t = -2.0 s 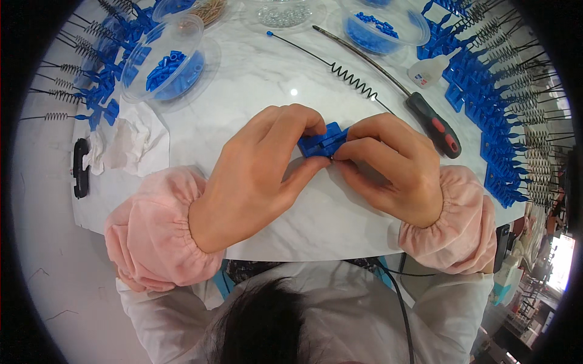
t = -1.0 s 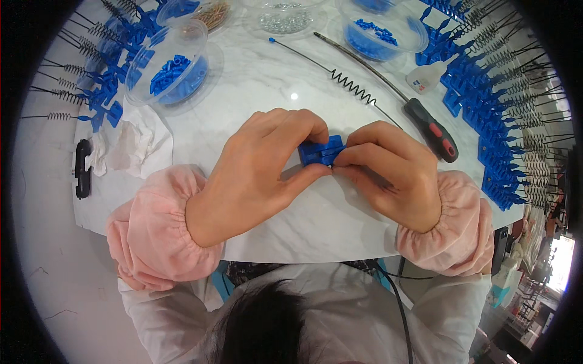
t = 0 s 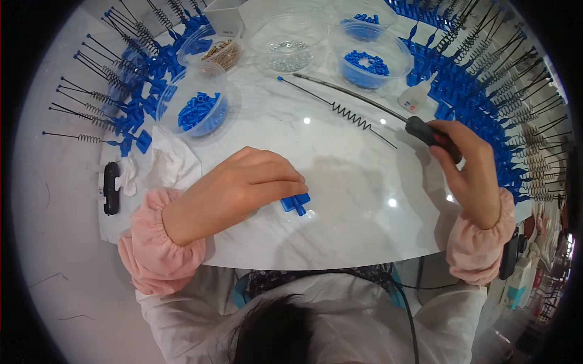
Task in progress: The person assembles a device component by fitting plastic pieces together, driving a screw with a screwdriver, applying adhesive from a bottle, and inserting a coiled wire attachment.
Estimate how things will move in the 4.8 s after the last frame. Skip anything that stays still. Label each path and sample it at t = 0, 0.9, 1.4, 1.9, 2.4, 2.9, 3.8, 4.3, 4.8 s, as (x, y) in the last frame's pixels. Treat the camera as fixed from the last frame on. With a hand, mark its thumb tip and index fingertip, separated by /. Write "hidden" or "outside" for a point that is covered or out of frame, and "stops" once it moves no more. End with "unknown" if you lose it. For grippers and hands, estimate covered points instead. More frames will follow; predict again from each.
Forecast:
blue plastic clip assembly: (295, 201) (275, 196) (275, 196) (275, 196) (275, 196) (276, 197) (282, 203) stops
screwdriver with black and red handle: (402, 118) (390, 163) (389, 164) (387, 163) (388, 164) (386, 164) (391, 171) (393, 174) (397, 168)
left hand: (269, 199)/(299, 188) (256, 201)/(268, 185) unknown
right hand: (435, 153)/(433, 128) (448, 167)/(439, 146) (446, 168)/(438, 146) (445, 169)/(437, 146) (446, 168)/(436, 147) (443, 167)/(433, 145) (442, 173)/(441, 140) (447, 155)/(439, 142) (458, 140)/(446, 130)

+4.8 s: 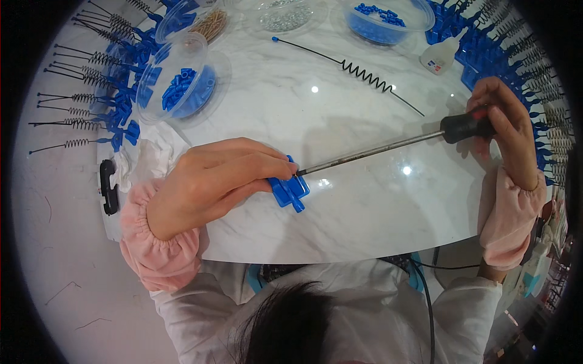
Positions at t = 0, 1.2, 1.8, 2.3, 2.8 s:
screwdriver with black and red handle: (418, 138) (410, 136) (410, 138) (410, 137) (407, 133)
right hand: (487, 109)/(470, 96) (477, 121)/(459, 99) (475, 98)/(457, 99) (475, 96)/(457, 92) (479, 113)/(456, 78)

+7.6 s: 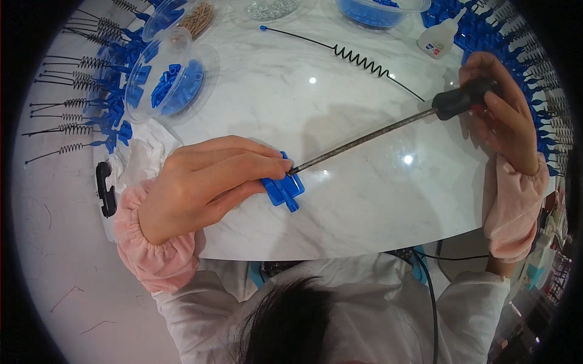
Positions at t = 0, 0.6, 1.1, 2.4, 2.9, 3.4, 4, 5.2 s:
right hand: (491, 87)/(466, 61) (503, 109)/(462, 55) (504, 89)/(468, 66) (498, 83)/(464, 65) (501, 64)/(454, 67) (495, 77)/(466, 74) (498, 85)/(469, 67) (492, 95)/(464, 79)

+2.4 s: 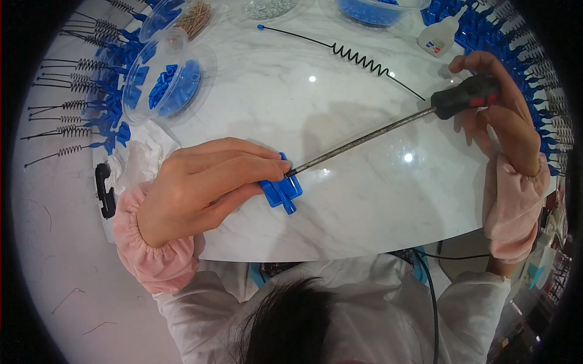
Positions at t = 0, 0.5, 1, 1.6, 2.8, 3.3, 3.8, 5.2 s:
blue plastic clip assembly: (282, 187) (281, 187) (281, 187) (281, 187) (283, 187) (281, 187) hidden (275, 160)
right hand: (502, 83)/(467, 64) (504, 63)/(457, 65) (498, 76)/(468, 72) (502, 84)/(472, 66) (496, 95)/(467, 78) (489, 87)/(462, 86) (495, 75)/(469, 89) (479, 113)/(467, 87)

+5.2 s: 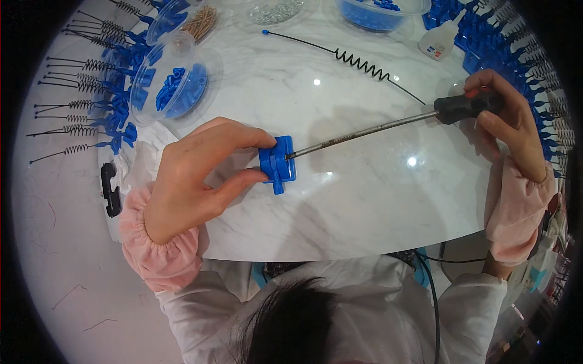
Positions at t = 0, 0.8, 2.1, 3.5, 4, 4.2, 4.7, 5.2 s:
blue plastic clip assembly: (278, 162) (269, 146) (274, 146) stops
left hand: (256, 176)/(268, 141) (249, 157)/(265, 124) (261, 161)/(274, 121) (260, 162)/(275, 125) stops
right hand: (477, 115)/(466, 90) (476, 149)/(466, 113) (478, 125)/(459, 116) (462, 127)/(456, 109) (462, 122)/(455, 114) (462, 121)/(456, 116) (460, 120)/(455, 112) (458, 130)/(451, 125)

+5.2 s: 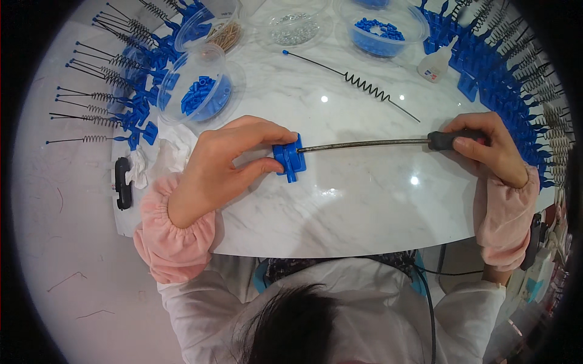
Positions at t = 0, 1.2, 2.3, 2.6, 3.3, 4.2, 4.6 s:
blue plastic clip assembly: (290, 157) (305, 157) (358, 170) (363, 172) (366, 169) (367, 160) (370, 162)
screwdriver with black and red handle: (410, 141) (404, 99) (396, 88) stops
left hand: (274, 169)/(290, 137) (297, 173)/(305, 135) (351, 189)/(359, 140) (355, 189)/(361, 145) (357, 190)/(363, 150) (356, 185)/(363, 129) (361, 185)/(366, 130)
right hand: (452, 144)/(446, 141) (443, 119)/(435, 106) (381, 196)/(370, 165) (380, 188)/(372, 161) (377, 171)/(370, 152) (384, 162)/(366, 143) (385, 166)/(373, 142)

